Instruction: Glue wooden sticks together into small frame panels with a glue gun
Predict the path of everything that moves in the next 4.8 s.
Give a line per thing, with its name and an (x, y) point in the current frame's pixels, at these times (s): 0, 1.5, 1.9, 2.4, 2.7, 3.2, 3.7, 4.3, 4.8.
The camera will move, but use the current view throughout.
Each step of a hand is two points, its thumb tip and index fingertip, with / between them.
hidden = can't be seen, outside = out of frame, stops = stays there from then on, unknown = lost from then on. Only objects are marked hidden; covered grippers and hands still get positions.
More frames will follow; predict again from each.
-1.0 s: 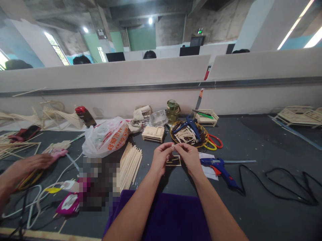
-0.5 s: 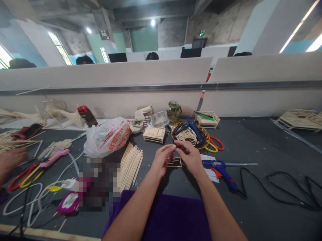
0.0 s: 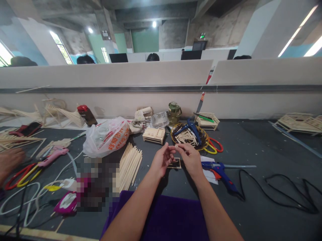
left hand: (169, 144)/(174, 148) (166, 144)/(165, 153) (155, 143)/(156, 143) (156, 151)/(156, 153) (158, 150)/(158, 151) (161, 148)/(165, 148) (164, 144)/(181, 150) (163, 142)/(182, 148) (162, 142)/(178, 144)
right hand: (178, 148)/(175, 146) (172, 150)/(172, 148) (167, 143)/(168, 141) (153, 133)/(153, 132) (154, 133)/(152, 131) (170, 138)/(169, 139) (188, 145)/(187, 148) (196, 146)/(195, 148) (201, 145)/(199, 152)

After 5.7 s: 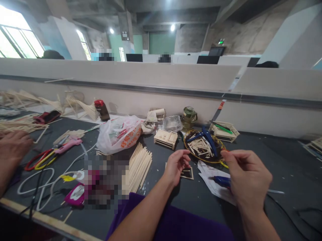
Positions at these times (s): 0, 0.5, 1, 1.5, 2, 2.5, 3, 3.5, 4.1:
blue hot glue gun: (227, 183) (227, 183) (227, 183) (227, 183) (227, 183) (237, 186) (241, 185) (258, 188) (219, 161)
left hand: (184, 151)/(189, 152) (179, 150)/(185, 151) (174, 147)/(176, 147) (164, 142)/(164, 141) (171, 156)/(172, 156) (169, 166)/(172, 166) (166, 163)/(170, 163) (167, 163)/(170, 164) (167, 166)/(169, 167)
right hand: (225, 153)/(228, 155) (118, 115)/(124, 118) (127, 110)/(126, 112) (233, 193)/(230, 189) (238, 194)/(238, 193) (240, 191)/(243, 200) (244, 191)/(248, 193) (258, 197)/(262, 196) (208, 161)/(205, 163)

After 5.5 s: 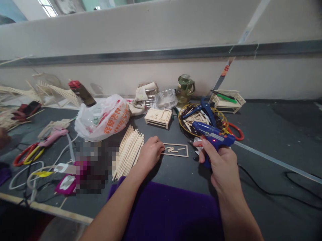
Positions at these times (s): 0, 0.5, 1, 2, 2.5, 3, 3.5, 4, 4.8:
blue hot glue gun: (214, 137) (212, 137) (195, 145) (184, 149) stops
left hand: (163, 148)/(164, 151) (158, 139)/(161, 134) (154, 136)/(153, 134) (154, 137)/(153, 136) (154, 138)/(153, 136) (153, 137)/(153, 137) (152, 135)/(153, 139) (152, 134)/(154, 140) (154, 134)/(155, 142)
right hand: (204, 140)/(200, 140) (202, 141)/(197, 142) (183, 151)/(182, 152) (177, 156)/(176, 152) (176, 158)/(177, 157) (176, 156)/(176, 153) stops

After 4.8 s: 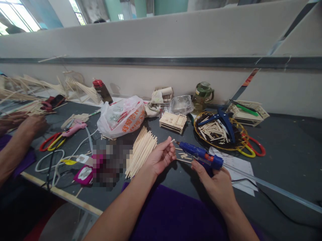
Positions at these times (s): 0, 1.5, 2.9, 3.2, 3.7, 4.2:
blue hot glue gun: (202, 156) (253, 178) stops
short wooden stick: (173, 141) (180, 144) (179, 152) (182, 154) (187, 157) (182, 159)
left hand: (171, 138)/(172, 145) (180, 148)/(180, 145) (172, 158)/(175, 149) (175, 160)/(178, 151) (178, 163)/(181, 153) (178, 163)/(182, 154)
right hand: (194, 163)/(194, 159) (185, 148)/(181, 147) (182, 154)/(182, 155) (186, 156)/(185, 158) (192, 159)/(191, 162) (185, 160)/(187, 164)

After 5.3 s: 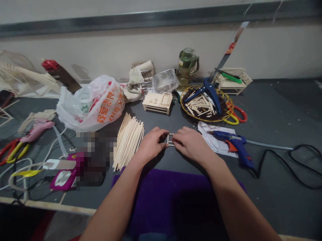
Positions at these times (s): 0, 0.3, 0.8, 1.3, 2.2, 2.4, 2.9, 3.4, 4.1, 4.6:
rectangular wooden stick frame: (177, 141) (177, 140) (178, 140) (180, 149) (188, 153) (188, 153) (189, 153) (188, 153) (181, 152) (181, 152)
short wooden stick: (171, 141) (171, 141) (171, 141) (176, 148) (192, 138) (189, 141) (204, 143) (200, 144) (175, 154) (174, 153)
left hand: (167, 145)/(171, 135) (167, 145)/(171, 135) (168, 145)/(171, 135) (169, 153)/(173, 142) (171, 154)/(173, 144) stops
right hand: (174, 141)/(174, 143) (174, 140)/(174, 142) (175, 141)/(176, 143) (180, 147)/(180, 150) (198, 140)/(195, 141) (194, 143)/(192, 144) (208, 146)/(208, 147) (203, 148)/(203, 149) (179, 154)/(180, 157) (179, 153)/(179, 156)

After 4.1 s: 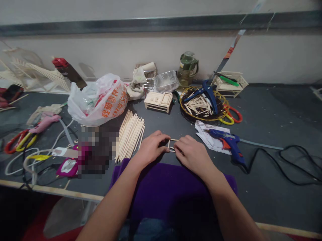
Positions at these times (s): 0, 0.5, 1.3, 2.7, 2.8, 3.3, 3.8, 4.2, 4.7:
right hand: (176, 148)/(176, 151) (176, 147)/(176, 150) (175, 148)/(176, 149) (176, 146)/(176, 148) (175, 146)/(176, 148) (175, 146)/(176, 148) (176, 146)/(176, 148) (183, 143)/(180, 146) (178, 147)/(179, 150)

